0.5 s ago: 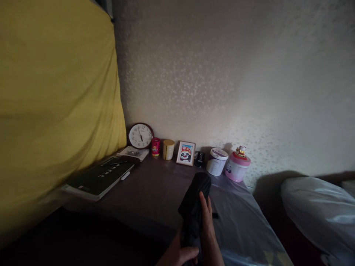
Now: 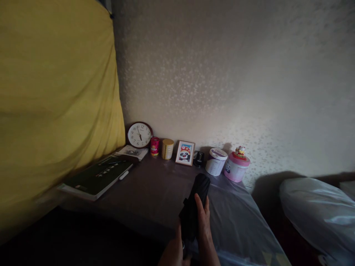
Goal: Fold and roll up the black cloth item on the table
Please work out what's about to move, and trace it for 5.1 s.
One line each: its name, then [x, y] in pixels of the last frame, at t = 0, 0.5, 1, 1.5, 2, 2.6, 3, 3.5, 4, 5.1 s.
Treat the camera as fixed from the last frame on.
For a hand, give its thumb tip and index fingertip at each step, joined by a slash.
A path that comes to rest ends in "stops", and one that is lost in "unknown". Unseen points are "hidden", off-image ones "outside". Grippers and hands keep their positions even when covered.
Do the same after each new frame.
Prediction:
black folding umbrella: [194, 209] [194, 208] [192, 209] [192, 211] [191, 213] [188, 214] [181, 210] [180, 212] [179, 212] [175, 211]
left hand: [188, 258]/[181, 220] [188, 258]/[181, 218] [188, 257]/[181, 216] [181, 259]/[180, 216] [179, 260]/[178, 215] [184, 251]/[175, 210] [176, 232]/[176, 205] [175, 232]/[180, 210] [174, 233]/[180, 215] [160, 247]/[171, 213]

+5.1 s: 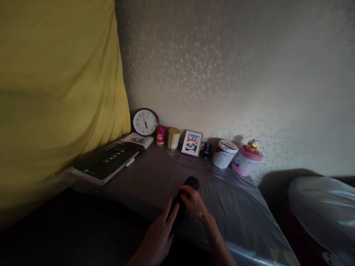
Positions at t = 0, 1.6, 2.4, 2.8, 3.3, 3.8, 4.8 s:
black folding umbrella: [182, 202] [174, 198] [196, 216] [188, 206] [198, 210] [189, 197] [203, 208]
left hand: [167, 235]/[178, 205] [153, 216]/[156, 191] [165, 230]/[174, 199] [162, 232]/[166, 205] [172, 237]/[176, 220] [177, 225]/[180, 201] [180, 233]/[183, 203]
right hand: [183, 196]/[177, 189] [218, 210]/[214, 205] [222, 216]/[215, 208] [222, 208]/[216, 202] unknown

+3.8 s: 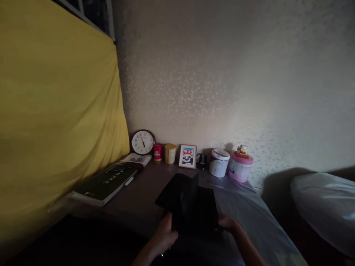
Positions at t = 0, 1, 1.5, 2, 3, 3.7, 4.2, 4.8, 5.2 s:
black folding umbrella: [186, 205] [199, 214] [200, 216] [200, 218] [200, 218] [201, 217] [197, 214] stops
left hand: [176, 234]/[177, 210] [180, 245]/[181, 213] [178, 242]/[184, 216] [186, 250]/[186, 224] [190, 257]/[194, 219] [189, 253]/[193, 215] [189, 248]/[192, 217] [188, 243]/[185, 223] [193, 240]/[196, 217]
right hand: [209, 222]/[206, 217] [215, 200]/[209, 193] [200, 189]/[196, 189] [187, 197]/[184, 197] unknown

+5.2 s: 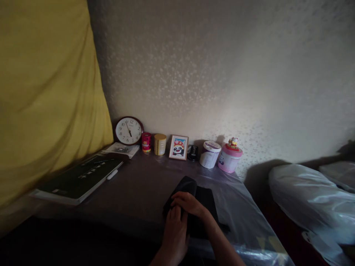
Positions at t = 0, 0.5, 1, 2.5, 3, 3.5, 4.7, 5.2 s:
left hand: [183, 234]/[187, 211] [183, 234]/[186, 208] [177, 234]/[183, 207] [180, 241]/[182, 211] [183, 231]/[183, 214] [182, 232]/[186, 208] [177, 231]/[180, 204] [177, 230]/[180, 203]
right hand: [175, 199]/[171, 200] [180, 194]/[176, 195] [187, 179]/[184, 181] [182, 188]/[184, 184] [176, 192]/[174, 196] [180, 200]/[175, 201] [213, 198]/[209, 201] [213, 200]/[212, 207]

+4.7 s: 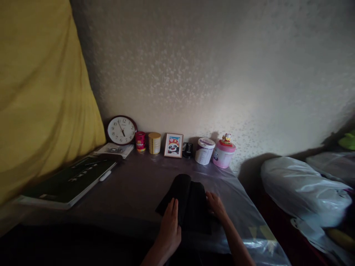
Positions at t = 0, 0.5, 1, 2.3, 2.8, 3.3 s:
left hand: [172, 227]/[176, 201] [173, 227]/[176, 200] [173, 228]/[177, 201] [182, 220]/[185, 210] [181, 224]/[183, 205] [177, 225]/[181, 202]
right hand: [207, 193]/[204, 196] [207, 195]/[207, 202] [202, 191]/[202, 197] [174, 187]/[172, 190] [175, 192]/[171, 193] [181, 179]/[177, 179]

